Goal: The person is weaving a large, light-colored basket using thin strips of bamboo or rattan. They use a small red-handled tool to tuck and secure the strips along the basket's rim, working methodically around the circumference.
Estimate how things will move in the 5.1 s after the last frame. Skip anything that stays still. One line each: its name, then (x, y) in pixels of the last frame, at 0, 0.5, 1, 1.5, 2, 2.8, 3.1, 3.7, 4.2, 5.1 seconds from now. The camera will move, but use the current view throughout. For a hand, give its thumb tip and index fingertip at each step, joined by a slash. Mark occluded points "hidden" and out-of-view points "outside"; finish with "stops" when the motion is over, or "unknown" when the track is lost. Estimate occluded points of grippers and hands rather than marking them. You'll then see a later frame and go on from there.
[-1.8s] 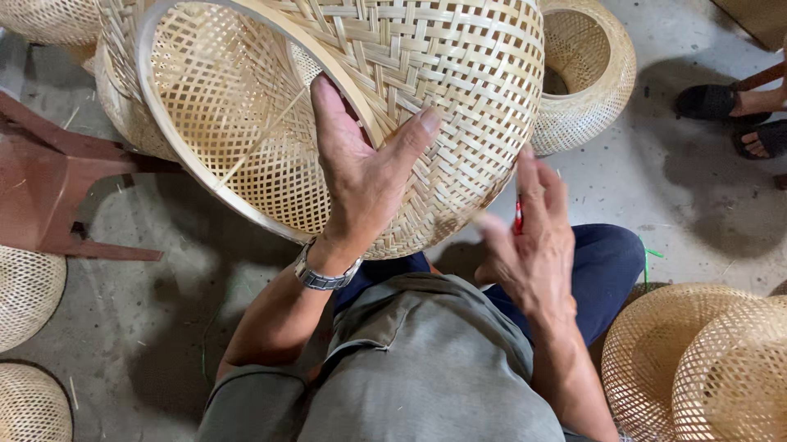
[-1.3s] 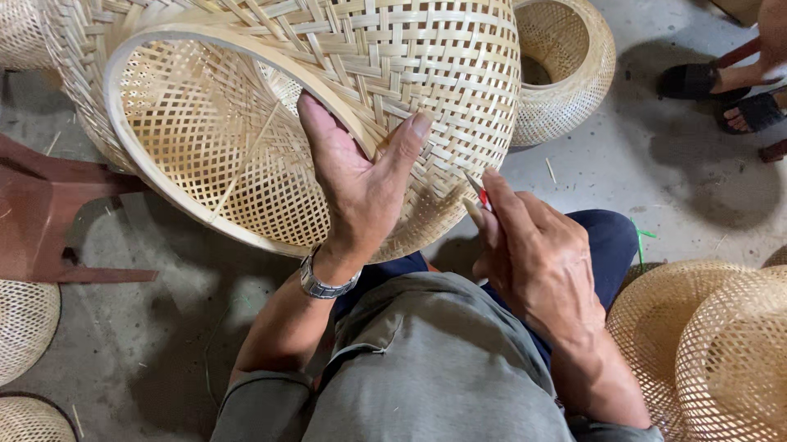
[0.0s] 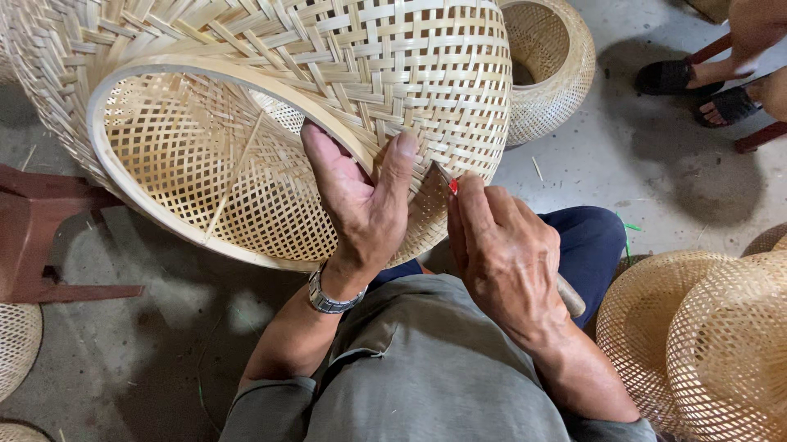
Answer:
large woven bamboo basket: (271, 104) (264, 105) (264, 105) (264, 107) (258, 110) (295, 98) (301, 93) (284, 79) (283, 89) (287, 94)
small knife with red-wrapped handle: (455, 188) (455, 191) (457, 185) (467, 187) (454, 191) (548, 157) (527, 180) (505, 177) (480, 174) (475, 181)
left hand: (409, 141)/(351, 105) (386, 145)/(348, 113) (386, 145)/(365, 127) (398, 153)/(381, 133) (401, 156)/(385, 137) (318, 109)/(364, 127) (411, 80)/(374, 18) (415, 70)/(358, 12) (409, 98)/(344, 37) (423, 135)/(364, 60)
right hand: (453, 207)/(463, 181) (452, 210)/(466, 179) (455, 201)/(469, 190) (463, 205)/(482, 161) (444, 212)/(462, 134) (535, 144)/(549, 109) (505, 159)/(523, 119) (533, 196)/(509, 181) (483, 194)/(490, 158) (476, 196)/(485, 165)

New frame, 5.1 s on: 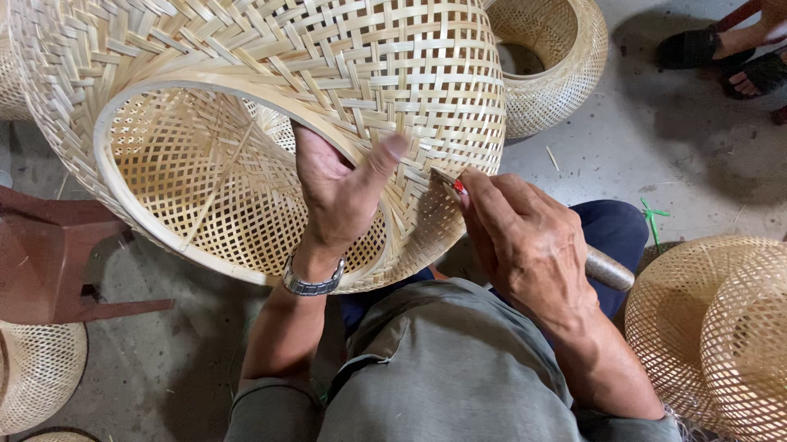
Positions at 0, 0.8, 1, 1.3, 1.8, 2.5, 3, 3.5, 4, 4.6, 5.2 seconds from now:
large woven bamboo basket: (261, 117) (260, 122) (261, 122) (265, 120) (253, 135) (235, 115) (241, 115) (259, 113) (258, 113) (252, 114) (248, 103)
small knife with red-wrapped handle: (459, 187) (456, 193) (457, 193) (462, 194) (447, 195) (469, 192) (455, 202) (442, 195) (445, 194) (475, 219) (465, 197)
left hand: (401, 144)/(334, 75) (419, 163)/(363, 111) (418, 162)/(365, 112) (421, 169)/(367, 116) (406, 170)/(350, 105) (380, 152)/(319, 98) (382, 157)/(328, 108) (396, 166)/(346, 116) (408, 171)/(362, 134) (375, 163)/(328, 116) (377, 152)/(336, 101)
right hand: (461, 201)/(466, 169) (463, 210)/(460, 182) (460, 205)/(461, 186) (465, 209)/(472, 205) (451, 215)/(458, 178) (467, 205)/(469, 163) (449, 216)/(456, 191) (447, 219)/(450, 191) (450, 217)/(452, 187) (451, 223)/(458, 179) (410, 197)/(425, 158)

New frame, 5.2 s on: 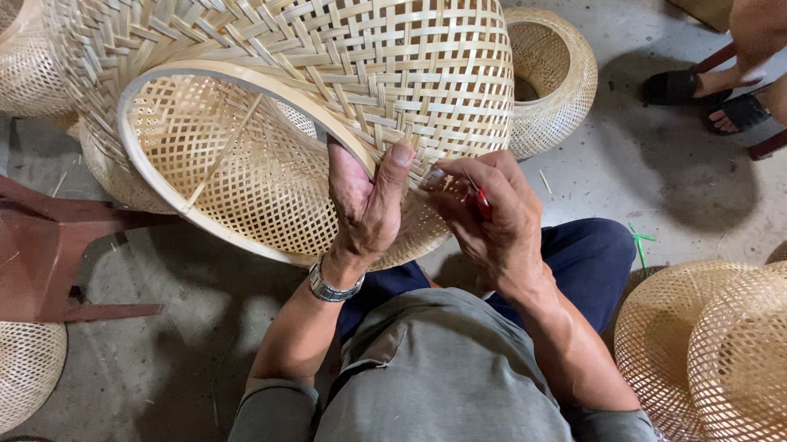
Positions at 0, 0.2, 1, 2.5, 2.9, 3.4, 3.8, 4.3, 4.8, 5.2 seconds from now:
large woven bamboo basket: (283, 101) (281, 101) (293, 85) (286, 101) (305, 95) (302, 97) (300, 98) (300, 98) (284, 99) (283, 101)
small knife with red-wrapped handle: (482, 201) (479, 197) (524, 165) (461, 187) (459, 184) (453, 182) (454, 182) (452, 180) (450, 177) (467, 191)
left hand: (401, 154)/(363, 105) (400, 150)/(363, 104) (394, 49)/outside (418, 125)/(367, 55) (420, 128)/(379, 61) (418, 133)/(374, 74) (415, 135)/(372, 75) (420, 138)/(375, 77) (426, 137)/(378, 89) (416, 138)/(375, 97)
right hand: (428, 200)/(447, 162) (426, 198)/(445, 161) (474, 173)/(518, 101) (446, 197)/(457, 169) (454, 198)/(469, 179) (453, 195)/(459, 181) (453, 194)/(457, 183) (448, 196)/(451, 174) (448, 190)/(455, 164) (456, 197)/(467, 166)

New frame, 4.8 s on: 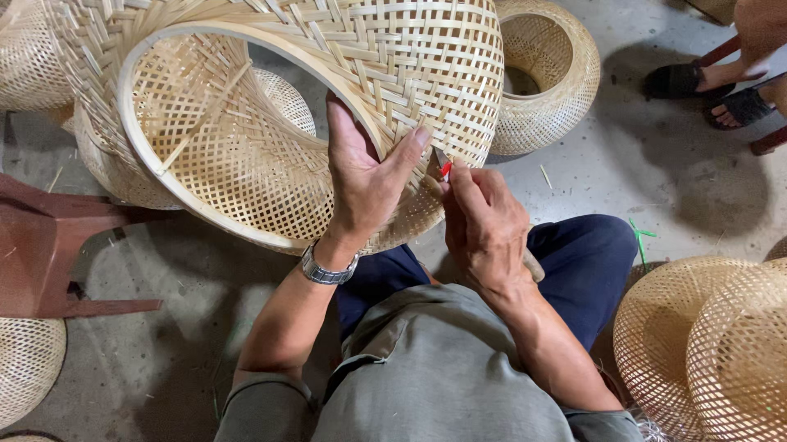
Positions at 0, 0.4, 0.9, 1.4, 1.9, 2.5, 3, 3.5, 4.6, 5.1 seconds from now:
small knife with red-wrapped handle: (446, 172) (464, 186) (476, 176) (455, 177) (450, 173) (446, 176) stops
left hand: (423, 132)/(375, 82) (413, 132)/(372, 91) (391, 131)/(365, 87) (411, 130)/(376, 97) (410, 137)/(381, 105) (416, 143)/(373, 102) (414, 139)/(378, 99) (414, 139)/(387, 110) (415, 142)/(397, 121) (413, 143)/(397, 127)
right hand: (445, 185)/(452, 159) (453, 192)/(464, 161) (470, 180)/(480, 140) (453, 195)/(457, 171) (451, 193)/(452, 165) (448, 197)/(451, 164) stops

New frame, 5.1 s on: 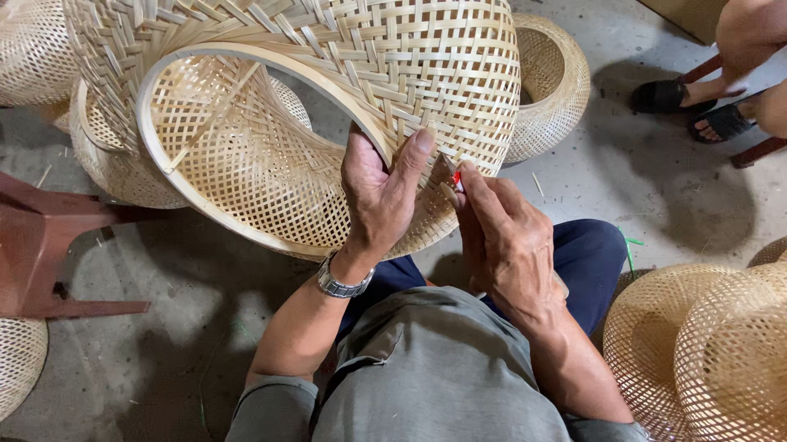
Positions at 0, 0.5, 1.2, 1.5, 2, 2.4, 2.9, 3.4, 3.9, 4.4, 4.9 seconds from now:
large woven bamboo basket: (295, 96) (296, 96) (295, 98) (298, 97) (281, 98) (303, 97) (295, 87) (307, 86) (302, 96) (317, 99) (313, 98)
small knife with red-wrapped handle: (457, 179) (458, 178) (452, 179) (456, 180) (462, 179) (550, 153) (533, 161) (490, 173) (466, 177) (458, 180) (455, 175)
left hand: (423, 142)/(406, 126) (419, 145)/(404, 138) (413, 148)/(404, 137) (412, 136)/(394, 149) (403, 129)/(394, 113) (396, 140)/(389, 120) (422, 48)/(415, 31) (407, 81)/(391, 43) (421, 109)/(374, 50) (429, 126)/(409, 90) (427, 128)/(406, 95)
right hand: (456, 198)/(462, 166) (459, 198)/(460, 164) (450, 204)/(461, 164) (455, 203)/(465, 165) (463, 203)/(471, 165) (485, 174)/(555, 85) (502, 150)/(529, 110) (483, 186)/(494, 135) (464, 195)/(468, 160) (459, 200)/(464, 177) (457, 199)/(465, 168)

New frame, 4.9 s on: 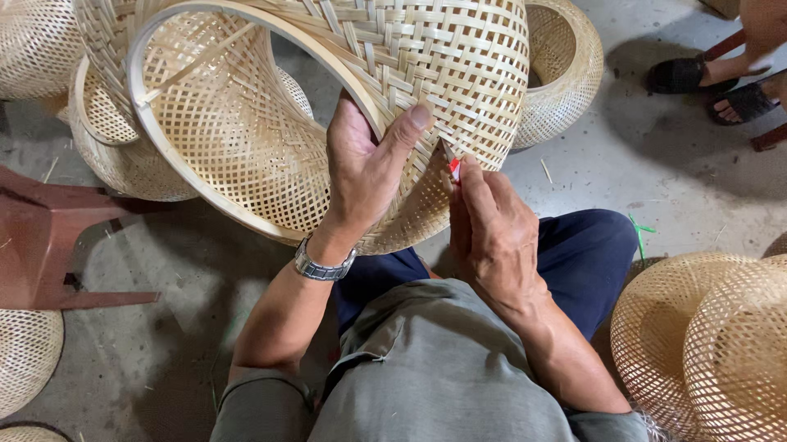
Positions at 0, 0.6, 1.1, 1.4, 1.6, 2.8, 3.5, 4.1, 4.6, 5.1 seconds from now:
large woven bamboo basket: (305, 88) (301, 88) (300, 89) (299, 88) (298, 89) (290, 90) (285, 88) stops
small knife with red-wrapped handle: (455, 167) (462, 169) (464, 169) (468, 184) (461, 178) (460, 171) (468, 175) (464, 168) (464, 171) (456, 180)
left hand: (424, 118)/(403, 83) (430, 129)/(400, 77) (431, 129)/(402, 74) (429, 127)/(400, 79) (430, 129)/(402, 82) (433, 128)/(402, 88) (434, 129)/(402, 98) (433, 132)/(405, 96) (426, 129)/(394, 86) (417, 125)/(392, 89)
right hand: (457, 192)/(465, 160) (460, 190)/(465, 166) (466, 190)/(468, 168) (458, 195)/(465, 175) (456, 196)/(466, 178) (463, 199)/(471, 176) (462, 191)/(475, 169) (464, 192)/(476, 169) (464, 189)/(475, 171) (447, 199)/(481, 133)

